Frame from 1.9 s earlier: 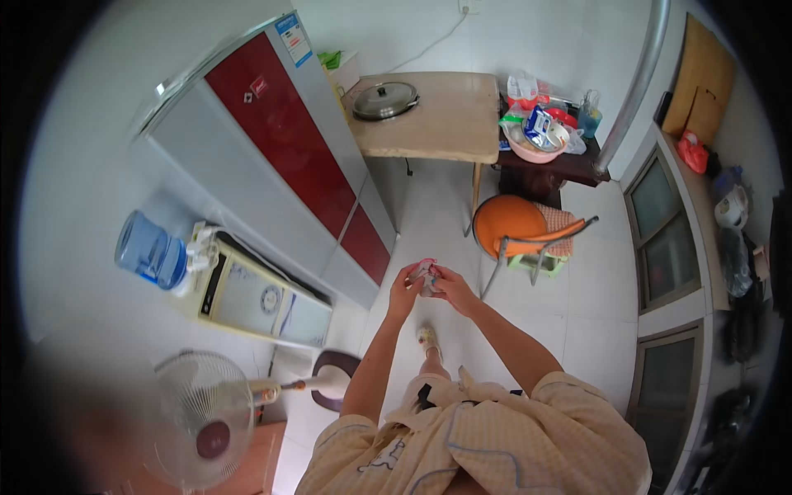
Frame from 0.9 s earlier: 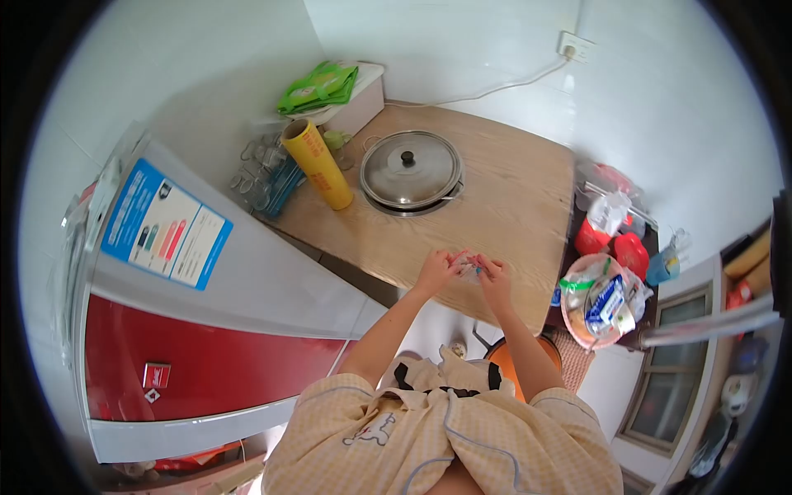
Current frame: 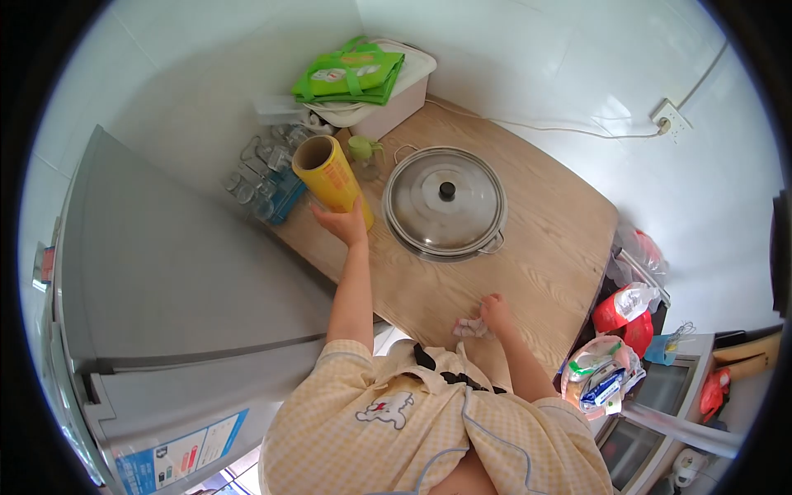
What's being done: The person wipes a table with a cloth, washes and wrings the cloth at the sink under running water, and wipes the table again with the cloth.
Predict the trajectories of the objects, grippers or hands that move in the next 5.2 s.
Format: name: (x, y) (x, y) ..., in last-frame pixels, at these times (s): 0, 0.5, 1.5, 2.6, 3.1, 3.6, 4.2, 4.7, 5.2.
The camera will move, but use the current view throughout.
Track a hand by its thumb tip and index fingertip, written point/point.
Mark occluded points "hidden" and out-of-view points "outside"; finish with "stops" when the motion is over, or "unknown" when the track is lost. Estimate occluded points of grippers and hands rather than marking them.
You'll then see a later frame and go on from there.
yellow roll of cling film: (333, 183) (333, 182) (390, 182) hidden hidden (71, 221) (77, 176) (72, 186) (68, 186)
left hand: (356, 196)/(310, 205) (358, 192)/(313, 193) (397, 219)/(340, 199) unknown
right hand: (483, 306)/(482, 299) (479, 300)/(480, 289) (392, 229)/(395, 187) unknown

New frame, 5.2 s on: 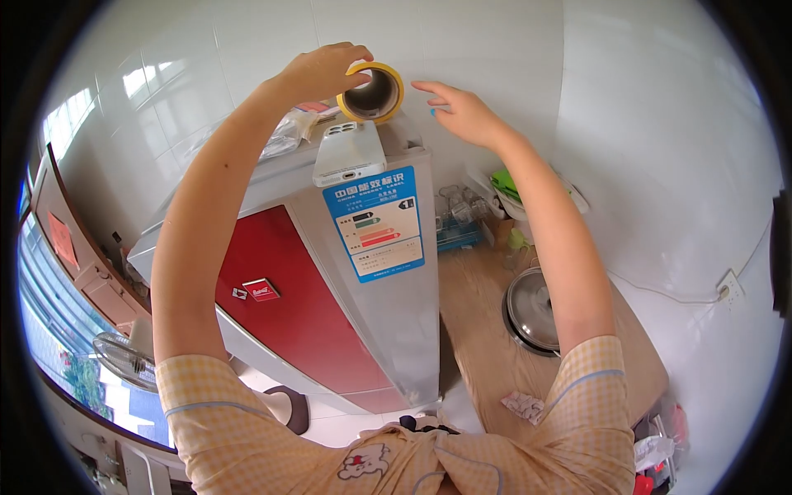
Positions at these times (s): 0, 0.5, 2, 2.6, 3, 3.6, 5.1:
white cloth with pink edging: (523, 406) (523, 406) (525, 383) (524, 382) (524, 381) (539, 395) (544, 463)
glass oil jug with green lid: (517, 245) (517, 245) (517, 245) (513, 242) (485, 234) stops
left hand: (367, 78)/(367, 61) (430, 57)/(426, 38) (508, 270)/(497, 261) (517, 254)/(505, 242) (492, 245)/(477, 235) (528, 292)/(525, 289) (544, 458)/(549, 457)
right hand: (442, 112)/(417, 84) (457, 132)/(442, 100) (530, 391)/(537, 380) (531, 394)/(536, 383) (532, 394)/(538, 383) (537, 407)/(541, 414) (555, 450)/(554, 456)

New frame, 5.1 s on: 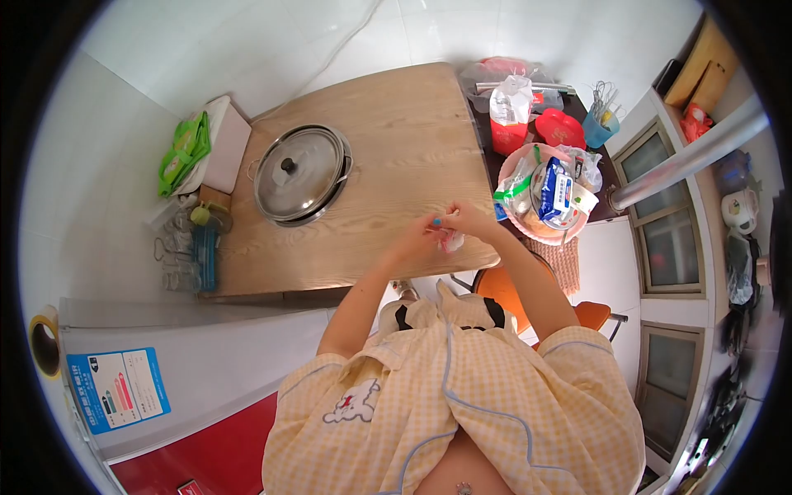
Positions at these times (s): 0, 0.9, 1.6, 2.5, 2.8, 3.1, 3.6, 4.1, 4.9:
white cloth with pink edging: (448, 236) (438, 234) (405, 204) (406, 167) (401, 120) (400, 128) (414, 229) (463, 240) (442, 144)
left hand: (445, 232)/(446, 225) (442, 224)/(437, 218) (366, 225)/(372, 222) (406, 167)/(402, 153) (402, 119)/(399, 107) (400, 131)/(396, 118) (415, 247)/(405, 228) (462, 268)/(454, 245) (438, 144)/(430, 131)
right hand: (438, 219)/(448, 219) (449, 214)/(444, 207) (443, 211)/(435, 206) (411, 168)/(417, 150) (405, 118)/(412, 104) (405, 129)/(410, 113) (419, 242)/(420, 219) (470, 255)/(480, 232) (443, 141)/(456, 125)

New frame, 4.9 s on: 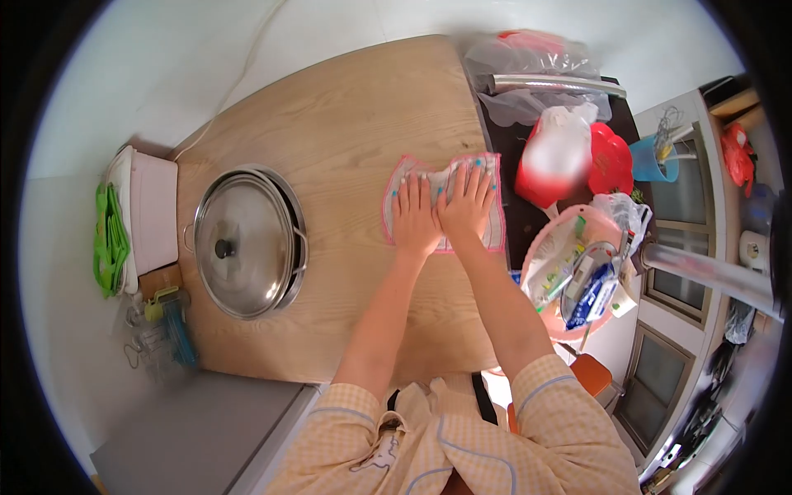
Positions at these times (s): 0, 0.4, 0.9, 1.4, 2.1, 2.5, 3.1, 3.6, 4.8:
white cloth with pink edging: (442, 203) (437, 162) (439, 292) (436, 348) (390, 207) (363, 125) (393, 219) (436, 345) (321, 351)
left hand: (436, 205)/(422, 181) (433, 162)/(421, 138) (436, 304)/(422, 283) (431, 363)/(420, 345) (378, 213)/(359, 193) (353, 126)/(336, 109) (384, 230)/(362, 205) (434, 360)/(419, 340) (329, 360)/(306, 346)
right hand: (443, 193)/(465, 166) (443, 154)/(465, 129) (442, 295)/(456, 268) (436, 353)/(449, 330) (387, 202)/(399, 172) (363, 117)/(373, 92) (393, 220)/(400, 188) (441, 351)/(443, 330) (329, 354)/(315, 336)

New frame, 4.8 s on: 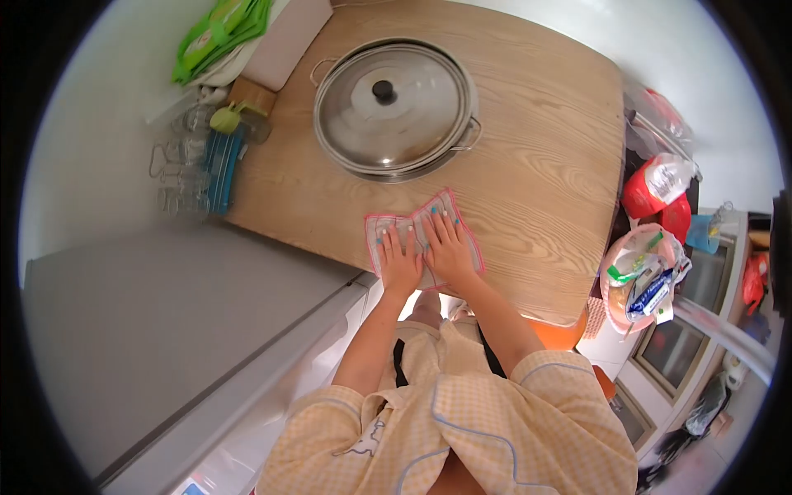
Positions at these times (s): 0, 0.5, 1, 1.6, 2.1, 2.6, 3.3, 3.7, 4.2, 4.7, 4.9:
white cloth with pink edging: (422, 240) (503, 188) (515, 119) (504, 167) (428, 238) (368, 208) (382, 224) (403, 250) (358, 233) (294, 206) (274, 197)
left hand: (418, 256)/(407, 229) (501, 192)/(507, 163) (519, 111)/(514, 90) (503, 159)/(497, 135) (423, 242)/(408, 220) (358, 202)/(339, 187) (378, 223)/(350, 213) (417, 241)/(385, 239) (356, 210)/(325, 209) unknown
right hand: (431, 247)/(430, 220) (509, 196)/(523, 170) (523, 120)/(531, 103) (510, 168)/(520, 147) (435, 242)/(437, 214) (370, 210)/(360, 192) (392, 231)/(377, 209) (436, 254)/(422, 233) (425, 224)/(401, 206) stops

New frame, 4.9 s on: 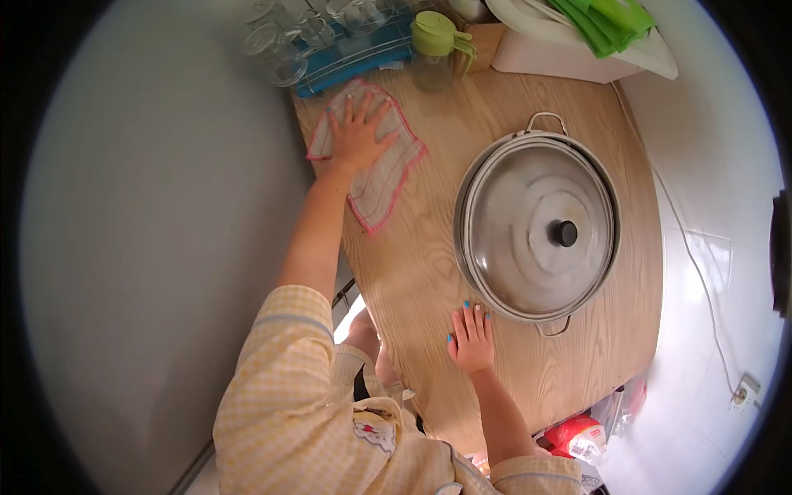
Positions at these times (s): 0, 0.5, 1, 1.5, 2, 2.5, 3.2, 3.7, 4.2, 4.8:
white cloth with pink edging: (368, 151) (412, 187) (405, 321) (381, 247) (368, 139) (420, 215) (415, 272) (469, 136) (528, 106) (433, 199)
left hand: (392, 135)/(387, 101) (446, 193)/(440, 158) (429, 334)/(425, 306) (398, 225)/(376, 194) (391, 113)/(370, 86) (453, 223)/(458, 194) (440, 258)/(438, 229) (498, 137)/(513, 120) (545, 122)/(563, 115) (453, 201)/(464, 176)

